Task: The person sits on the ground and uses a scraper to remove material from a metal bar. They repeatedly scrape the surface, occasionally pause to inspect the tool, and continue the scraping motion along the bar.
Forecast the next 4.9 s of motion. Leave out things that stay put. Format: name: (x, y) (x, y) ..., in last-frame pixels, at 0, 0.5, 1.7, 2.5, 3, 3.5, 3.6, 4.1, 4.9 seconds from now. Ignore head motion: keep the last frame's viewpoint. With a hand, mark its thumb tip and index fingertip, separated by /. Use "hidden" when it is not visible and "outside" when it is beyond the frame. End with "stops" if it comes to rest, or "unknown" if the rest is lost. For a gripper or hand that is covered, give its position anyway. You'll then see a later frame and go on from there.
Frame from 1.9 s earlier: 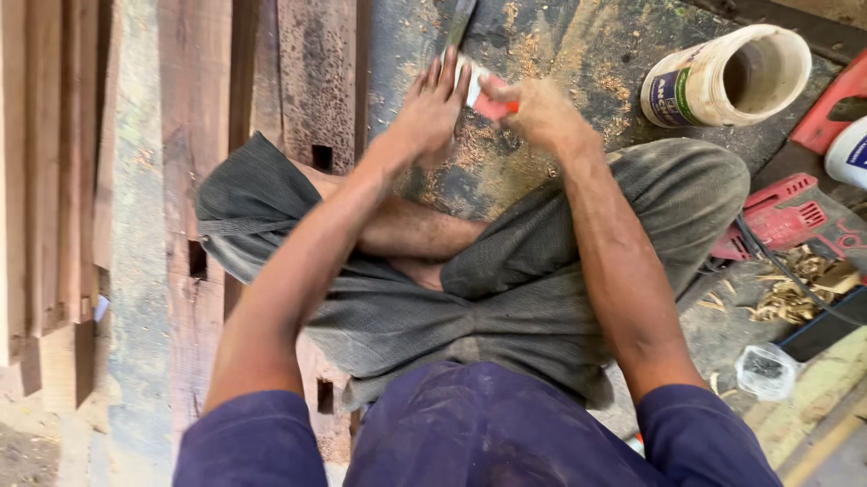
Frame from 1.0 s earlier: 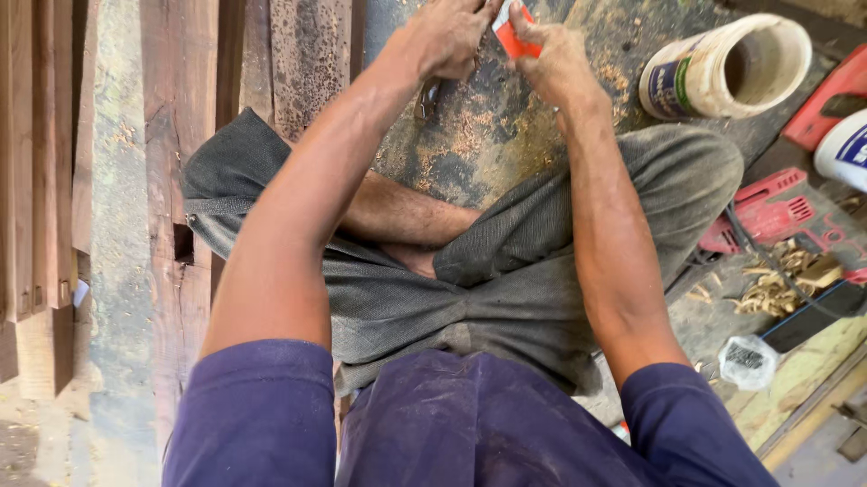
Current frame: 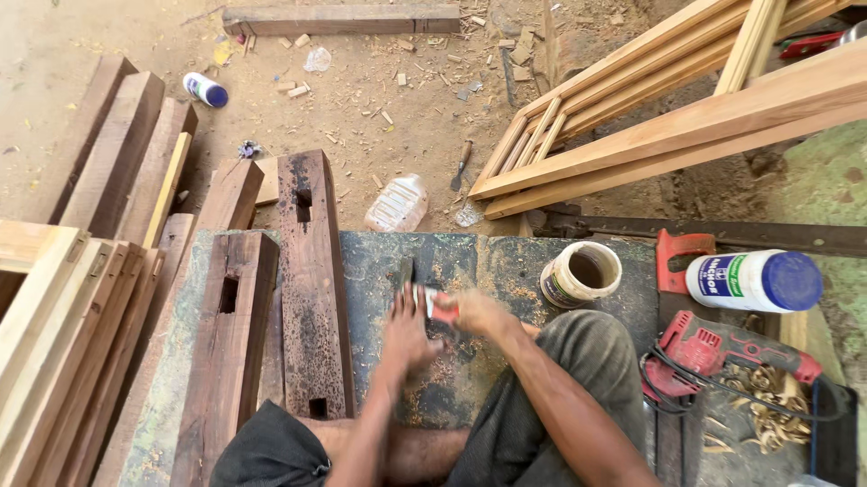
wide orange chisel with wooden handle: (454, 310) (457, 328) (451, 332) (455, 291) (454, 305) (460, 291) (456, 297) (434, 314) (436, 312)
left hand: (451, 343)/(419, 288) (453, 362)/(418, 308) (449, 364)/(415, 312) (452, 317)/(424, 264) (443, 338)/(420, 287) (411, 293)/(383, 269) (415, 287)/(391, 264) (387, 264)/(385, 278) (386, 265)/(371, 261)
right hand: (452, 323)/(436, 302) (448, 332)/(438, 316) (445, 337)/(432, 322) (448, 301)/(442, 289) (451, 319)/(435, 299) (453, 288)/(446, 262) (453, 291)/(443, 285) (426, 299)/(420, 315) (431, 295)/(425, 317)

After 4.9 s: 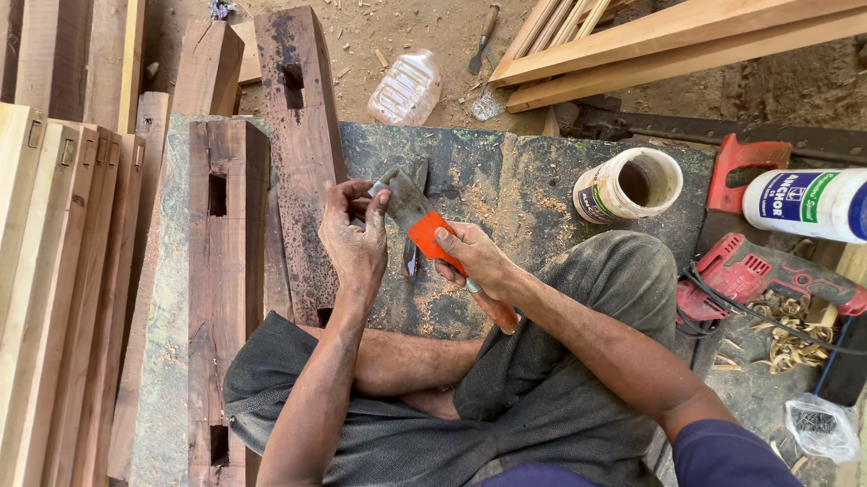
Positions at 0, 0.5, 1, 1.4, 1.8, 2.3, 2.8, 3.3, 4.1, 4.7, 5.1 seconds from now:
wide orange chisel with wooden handle: (444, 248) (443, 250) (443, 254) (440, 260) (438, 264) (442, 263) (436, 250) (469, 219) (468, 220) (462, 228) (472, 246)
left hand: (386, 191)/(368, 185) (384, 194)/(383, 169) (389, 196)/(368, 191) (371, 190)/(379, 209) (366, 193)/(379, 209) (384, 192)/(386, 201) (350, 185)/(379, 200) (397, 196)/(386, 195) (408, 200)/(402, 198) (413, 191)/(409, 190) (416, 220)/(404, 216)
right hand: (439, 228)/(430, 251) (437, 233)/(432, 254) (437, 231)/(431, 252) (427, 245)/(423, 257) (433, 241)/(431, 262) (430, 244)/(428, 259) (430, 233)/(430, 249) (452, 232)/(444, 194) (454, 238)/(427, 201) (450, 236)/(416, 208) (460, 243)/(421, 231)

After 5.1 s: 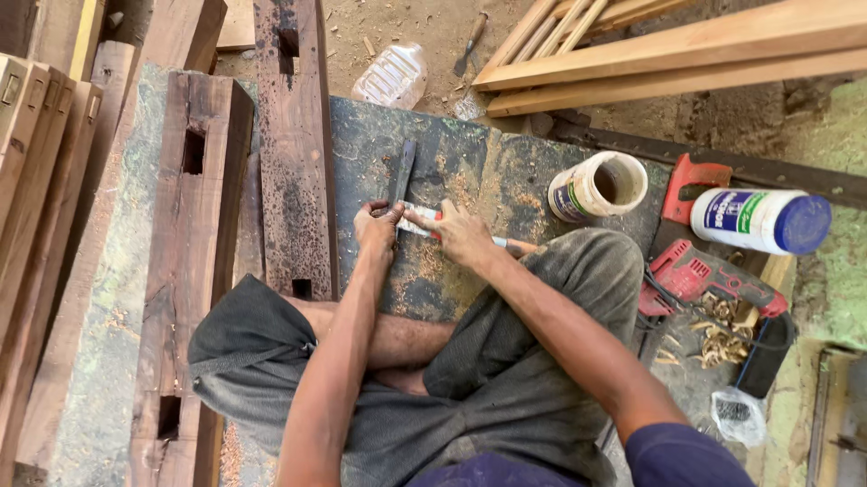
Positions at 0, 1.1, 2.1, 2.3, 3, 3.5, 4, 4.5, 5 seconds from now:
wide orange chisel with wooden handle: (454, 231) (455, 219) (458, 195) (460, 218) (463, 189) (461, 241) (465, 241) (464, 220) (468, 201)
left hand: (400, 201)/(387, 197) (404, 176)/(364, 166) (408, 168)/(359, 159) (407, 190)/(356, 182) (408, 168)/(352, 158) (408, 211)/(351, 204) (409, 215)/(345, 211) (403, 198)/(348, 184) (412, 181)/(358, 159)
right hand: (443, 227)/(405, 213) (447, 207)/(423, 192) (442, 192)/(432, 181) (443, 218)/(438, 203) (444, 189)/(445, 181) (438, 236)/(447, 222) (446, 239)/(450, 221) (447, 222)/(416, 210) (449, 206)/(423, 189)

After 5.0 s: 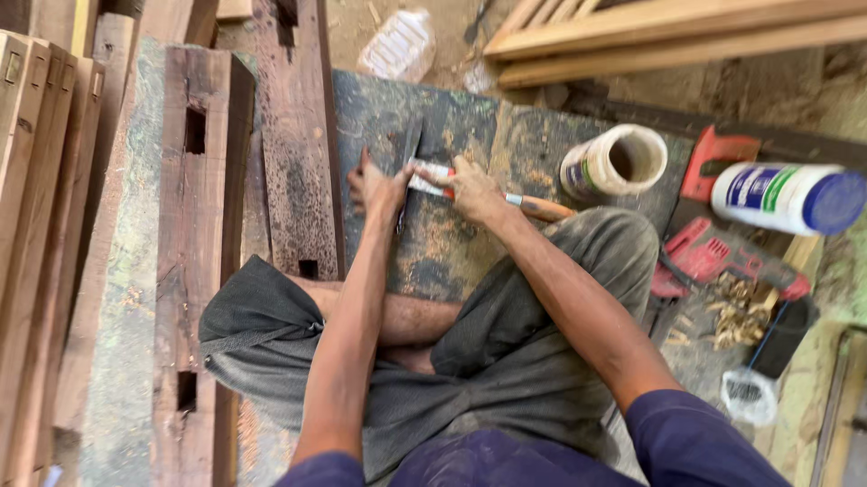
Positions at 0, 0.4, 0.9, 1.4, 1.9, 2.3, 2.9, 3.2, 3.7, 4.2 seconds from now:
wide orange chisel with wooden handle: (471, 189) (469, 182) (464, 166) (462, 183) (461, 202) (459, 184) (476, 200) (474, 205) (457, 234) (448, 231)
left hand: (415, 170)/(362, 149) (409, 166)/(346, 145) (403, 151)/(341, 130) (405, 158)/(342, 133) (398, 170)/(388, 173) (398, 152)/(390, 154) (417, 173)/(418, 182) (417, 177)/(416, 185) (412, 206)/(390, 213) (416, 168)/(401, 143)
right hand: (453, 195)/(427, 178) (457, 188)/(417, 170) (449, 173)/(419, 153) (443, 183)/(433, 169) (439, 203)/(410, 187) (441, 185)/(425, 164) (469, 208)/(465, 184) (467, 216)/(469, 194) (454, 246)/(431, 217) (435, 193)/(420, 206)

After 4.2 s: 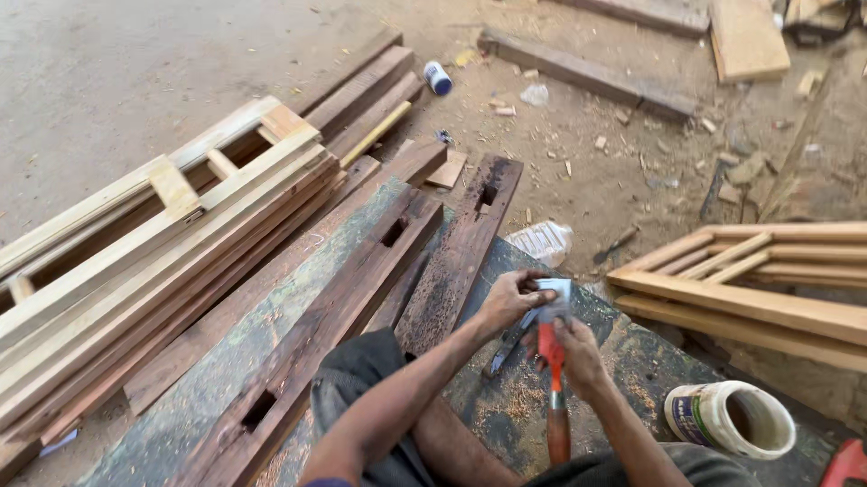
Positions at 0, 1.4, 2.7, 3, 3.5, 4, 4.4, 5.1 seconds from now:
wide orange chisel with wooden handle: (553, 354) (545, 348) (550, 342) (549, 342) (544, 347) (541, 352) (534, 348) (560, 342)
left hand: (554, 292)/(547, 273) (534, 269)/(530, 289) (538, 270)/(545, 257) (537, 272)/(547, 262) (533, 265)/(528, 282) (526, 270)/(522, 286) (518, 267)/(515, 290) (530, 348)/(526, 293)
right hand: (559, 319)/(539, 323) (548, 309)/(530, 322) (553, 300)/(536, 313) (552, 303)/(536, 316) (541, 304)/(527, 318) (542, 307)/(523, 317) (549, 309)/(522, 316) (542, 330)/(533, 297)

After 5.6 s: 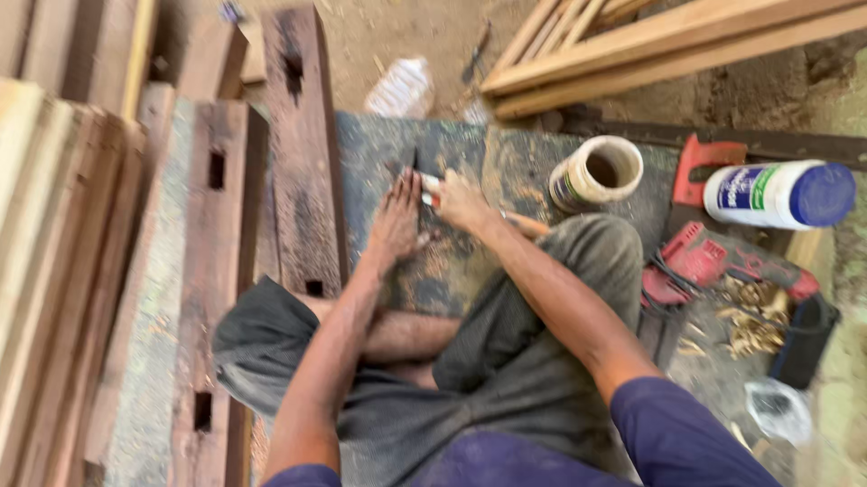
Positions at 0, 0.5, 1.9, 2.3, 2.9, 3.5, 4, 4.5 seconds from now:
wide orange chisel with wooden handle: (463, 203) (465, 202) (455, 173) (460, 201) (463, 184) (464, 181) (460, 206) (455, 207)
left hand: (442, 234)/(414, 175) (441, 240)/(416, 177) (433, 200)/(408, 139) (438, 228)/(406, 173) (436, 203)/(409, 145) (441, 208)/(411, 149) (440, 230)/(407, 177) (431, 226)/(405, 172)
right hand: (437, 204)/(423, 187) (438, 204)/(433, 195) (431, 173)/(429, 162) (434, 201)/(430, 193) (433, 178)/(441, 171) (436, 184)/(436, 175) (435, 205)/(433, 199) (433, 202)/(422, 192)

